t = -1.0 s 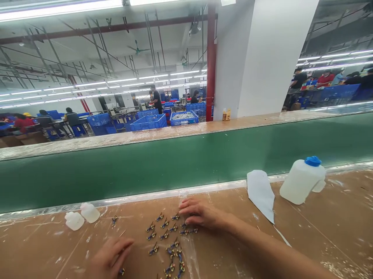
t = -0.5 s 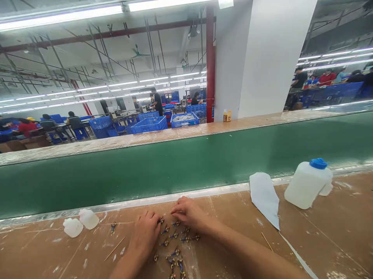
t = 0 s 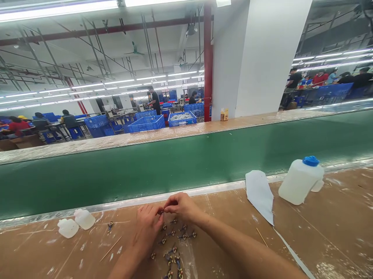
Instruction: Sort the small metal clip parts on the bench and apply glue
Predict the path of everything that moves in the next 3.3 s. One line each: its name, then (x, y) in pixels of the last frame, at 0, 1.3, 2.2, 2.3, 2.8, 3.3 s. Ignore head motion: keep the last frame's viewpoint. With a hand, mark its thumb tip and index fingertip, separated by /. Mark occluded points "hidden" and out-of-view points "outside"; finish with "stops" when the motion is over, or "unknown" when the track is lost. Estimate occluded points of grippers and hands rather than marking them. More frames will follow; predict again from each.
small blue and gold clip: hidden (184, 215) (216, 216) stops
small blue and gold clip: hidden hidden (193, 218) (193, 218) (196, 217) (222, 222)
left hand: (161, 214)/(165, 211) (182, 218)/(185, 219) (173, 221)/(176, 222) (180, 219)/(182, 220) (192, 220)/(192, 221) (167, 233)/(173, 228)
right hand: (163, 209)/(164, 209) (184, 213)/(186, 215) (215, 212)/(218, 216) (202, 214)/(203, 216) (198, 215)/(199, 215) (224, 221)/(225, 223)

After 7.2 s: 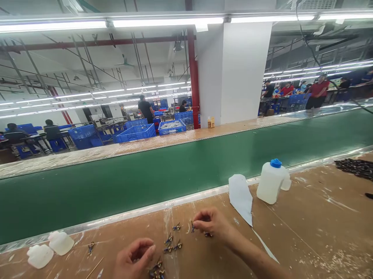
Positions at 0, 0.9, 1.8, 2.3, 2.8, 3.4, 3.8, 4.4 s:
pile of blue and gold clips: (157, 270) (157, 270) (157, 270) (157, 270) (157, 270) (157, 270) (157, 270) outside
small blue and gold clip: hidden hidden (146, 248) (178, 233) hidden hidden hidden hidden
small blue and gold clip: hidden hidden hidden hidden hidden (159, 262) (169, 253) (177, 231)
left hand: (157, 245)/(154, 247) (134, 249)/(136, 244) (140, 256)/(146, 250) (166, 240)/(167, 237) (157, 266)/(161, 261) (151, 276)/(160, 266) (151, 277)/(160, 271) outside
right hand: (192, 224)/(194, 227) (175, 243)/(172, 247) (154, 244)/(153, 244) (185, 223)/(185, 225) (176, 235)/(176, 235) (162, 256)/(163, 253) (167, 240)/(166, 240) (178, 234)/(176, 232)

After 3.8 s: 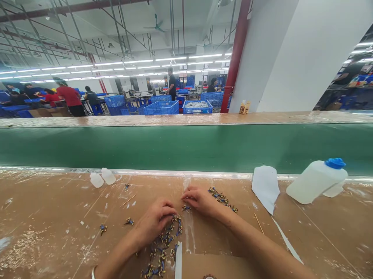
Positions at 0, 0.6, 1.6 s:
pile of blue and gold clips: (164, 248) (162, 255) (121, 273)
small blue and gold clip: (186, 208) (195, 195) hidden
left hand: (171, 217)/(179, 217) (171, 229)/(187, 233) (129, 232)/(138, 219)
right hand: (185, 199)/(184, 198) (195, 198)/(193, 195) (198, 194)/(197, 196)

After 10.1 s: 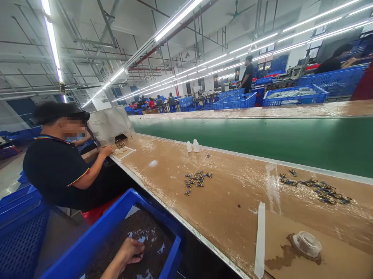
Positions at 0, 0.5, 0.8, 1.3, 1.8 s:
handful of small brown parts: (139, 250) (132, 230) (200, 198) (224, 195) (225, 198)
left hand: (145, 244)/(145, 248) (140, 228)/(135, 231) (208, 202)/(203, 201) (222, 199)/(226, 198) (223, 191)/(225, 194)

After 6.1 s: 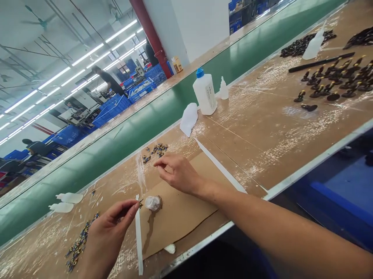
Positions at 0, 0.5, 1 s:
left hand: (139, 206)/(136, 203) (145, 201)/(141, 200) (143, 202)/(139, 200)

